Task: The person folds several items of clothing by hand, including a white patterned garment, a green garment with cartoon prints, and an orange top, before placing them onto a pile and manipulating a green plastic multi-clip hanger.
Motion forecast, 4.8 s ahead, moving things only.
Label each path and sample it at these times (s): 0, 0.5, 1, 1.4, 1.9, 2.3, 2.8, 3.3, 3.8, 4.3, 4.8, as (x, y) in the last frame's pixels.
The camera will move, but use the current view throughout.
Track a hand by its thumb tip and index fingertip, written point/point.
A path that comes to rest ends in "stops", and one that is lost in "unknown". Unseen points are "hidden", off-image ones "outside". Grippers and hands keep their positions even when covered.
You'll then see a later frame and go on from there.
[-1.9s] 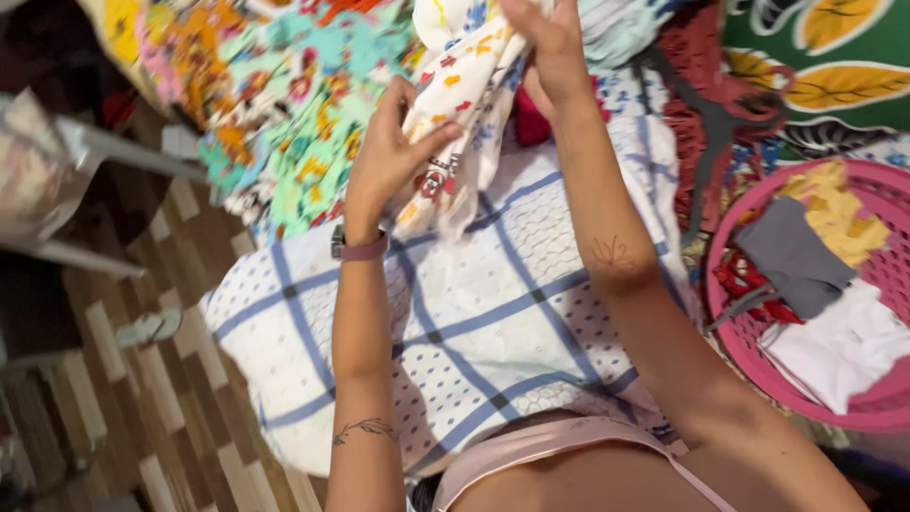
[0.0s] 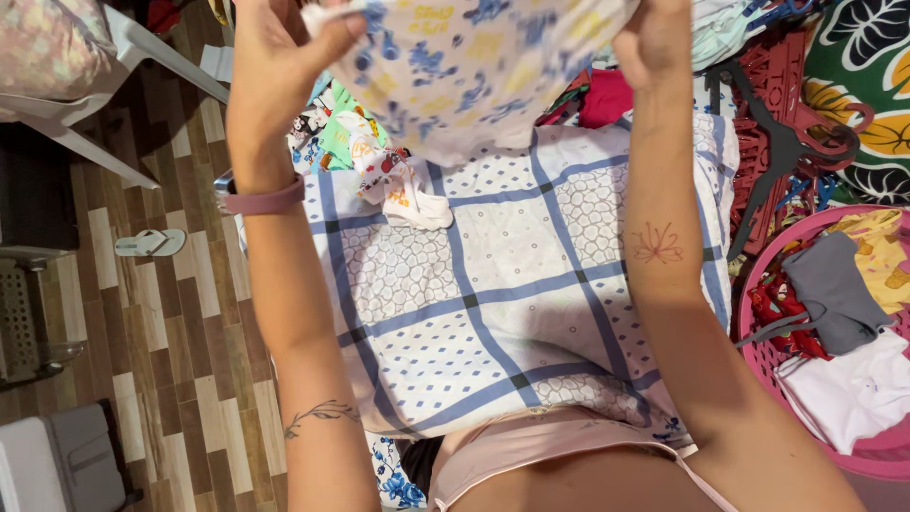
white garment with blue and yellow print: (476, 68) (503, 57) (483, 40) (400, 134) (454, 151) (471, 110) (456, 88) (425, 85) (455, 211) (497, 281) (502, 267)
left hand: (357, 18)/outside (365, 26)/(315, 22) (282, 7)/outside (366, 34)/(348, 39) (427, 82)/(412, 48) (460, 43)/outside unknown

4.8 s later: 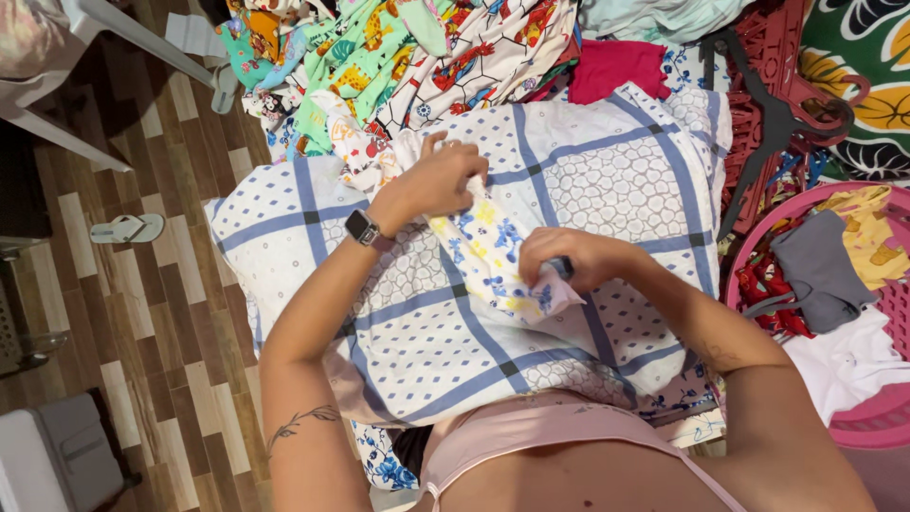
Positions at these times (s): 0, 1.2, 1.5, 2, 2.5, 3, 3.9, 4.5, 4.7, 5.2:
white garment with blue and yellow print: (495, 253) (459, 182) (447, 176) (500, 120) (567, 59) (674, 9) (642, 17) stops
white garment with red and orange cartoon print: (367, 154) (367, 154) (367, 154) (367, 154) (367, 154) (367, 154) (393, 122) (432, 70) (477, 64) (472, 90)
left hand: (465, 199)/(480, 186) (453, 232)/(438, 208) (452, 188)/(438, 161) (473, 133)/(458, 80) (499, 59)/(502, 58) (614, 25)/(610, 1) (367, 105)/(339, 92) (413, 121)/(408, 89) (469, 94)/(473, 39) (464, 112)/(444, 90)
right hand: (550, 302)/(536, 285) (472, 178)/(478, 127) (465, 220)/(446, 168) (512, 82)/(487, 98) (570, 62)/(553, 43) (658, 64)/outside (408, 129)/(417, 120) (502, 78)/(497, 69) (503, 68)/(492, 62) (517, 98)/(503, 60)

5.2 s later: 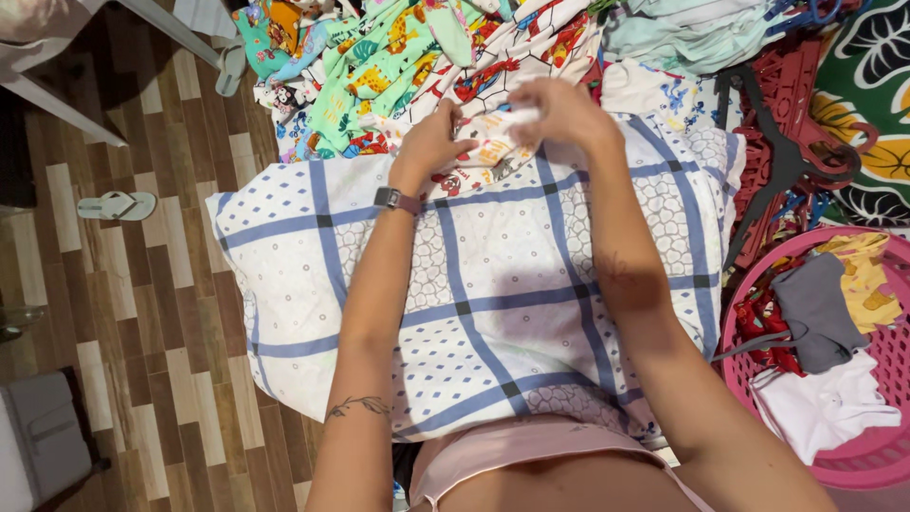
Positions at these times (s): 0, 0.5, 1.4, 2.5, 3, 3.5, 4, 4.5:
white garment with red and orange cartoon print: (483, 146) (501, 121) (478, 121) (468, 177) (490, 157) (469, 111) (402, 103) (433, 159)
left hand: (474, 146)/(456, 122) (485, 151)/(458, 136) (446, 129)/(435, 96) (350, 105)/(350, 116) (468, 125)/(464, 93) (446, 51)/(457, 15) (288, 21)/(287, 21) (362, 157)/(324, 155)
right hand: (528, 137)/(517, 99) (564, 72)/(568, 60) (534, 100)/(555, 26) (623, 227)/(599, 245) (485, 126)/(492, 112) (475, 165)/(467, 125) (491, 132)/(484, 102) (509, 125)/(515, 120)

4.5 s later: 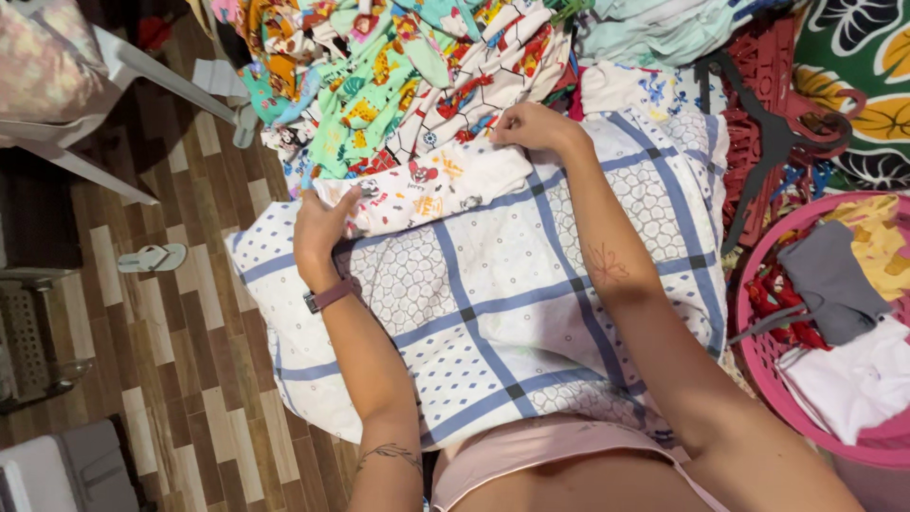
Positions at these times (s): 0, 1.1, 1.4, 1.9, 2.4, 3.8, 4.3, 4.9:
white garment with red and orange cartoon print: (424, 185) (412, 195) (456, 171) (474, 176) (511, 125) (641, 69) (640, 96) (640, 96)
mint green Hello Kitty top: (444, 17) (444, 17) (444, 17) (444, 17) (444, 17) (444, 17) (444, 17) (451, 108)
left hand: (355, 192)/(319, 195) (375, 219)/(350, 166) (488, 190)/(468, 142) (447, 177)/(427, 168) (503, 160)/(469, 117) (614, 98)/(603, 56) (450, 56)/(452, 43) (448, 126)/(431, 82)
right hand: (492, 143)/(497, 137) (431, 217)/(414, 189) (507, 114)/(499, 104) (499, 173)/(507, 160) (502, 108)/(504, 85) (637, 112)/(650, 68) (497, 34)/(506, 9) (463, 116)/(466, 107)

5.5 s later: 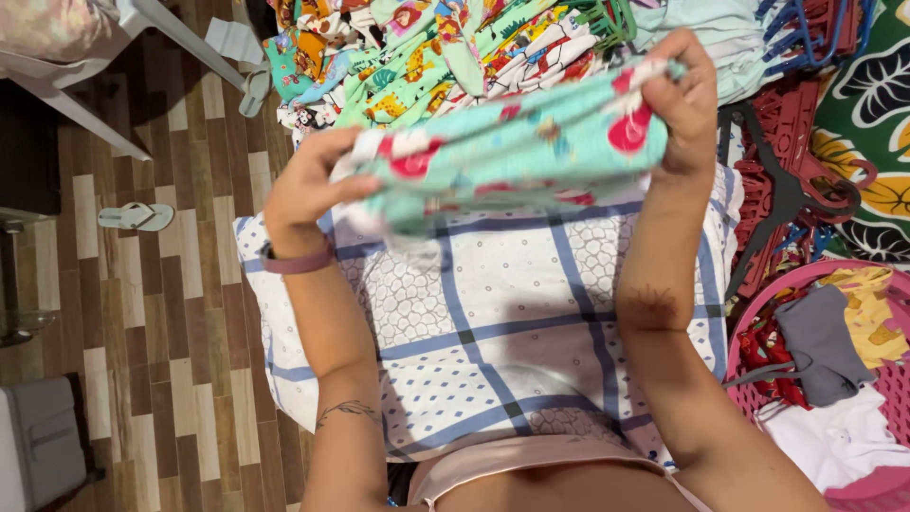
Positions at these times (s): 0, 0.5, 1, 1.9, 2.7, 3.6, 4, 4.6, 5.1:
mint green Hello Kitty top: (505, 156) (473, 202) (460, 185) (460, 196) (471, 141) (492, 192) (497, 222) (500, 223) (481, 165)
left hand: (376, 186)/(383, 157) (469, 157)/(456, 94) (437, 114)/(425, 96) (439, 133)/(430, 123) (324, 92)/(311, 91) (394, 122)/(390, 103) (474, 125)/(476, 128) (493, 147)/(472, 138) (446, 119)/(426, 109)
right hand: (660, 74)/(660, 66) (488, 133)/(479, 114) (473, 143)/(475, 117) (472, 159)/(463, 130) (588, 140)/(590, 127) (571, 100)/(580, 73) (493, 117)/(501, 95) (494, 123)/(491, 101) (509, 137)/(528, 116)

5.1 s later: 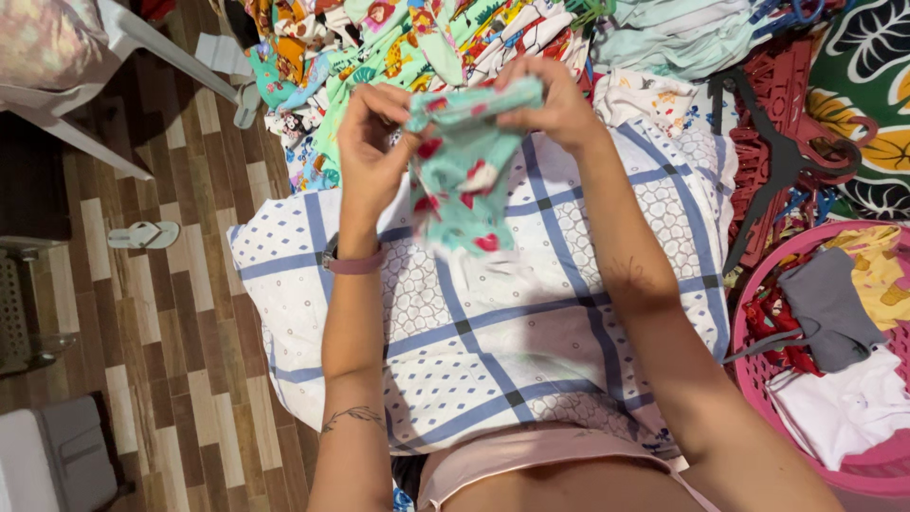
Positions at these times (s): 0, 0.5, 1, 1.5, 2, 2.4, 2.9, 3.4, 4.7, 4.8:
mint green Hello Kitty top: (466, 168) (468, 59) (493, 224) (481, 169) (474, 169) (479, 171) (499, 157) (626, 46) (652, 69) (652, 69)
pale green printed garment: (432, 36) (432, 36) (432, 36) (432, 36) (432, 36) (432, 36) (432, 36) (432, 36) outside outside
left hand: (425, 126)/(404, 118) (399, 50)/(407, 25) (466, 298)/(487, 280) (458, 195)/(428, 153) (461, 210)/(449, 170) (465, 225)/(447, 172) (505, 148)/(494, 95) (572, 32)/(585, 30) (454, 17)/(442, 32) (459, 29)/(451, 40)

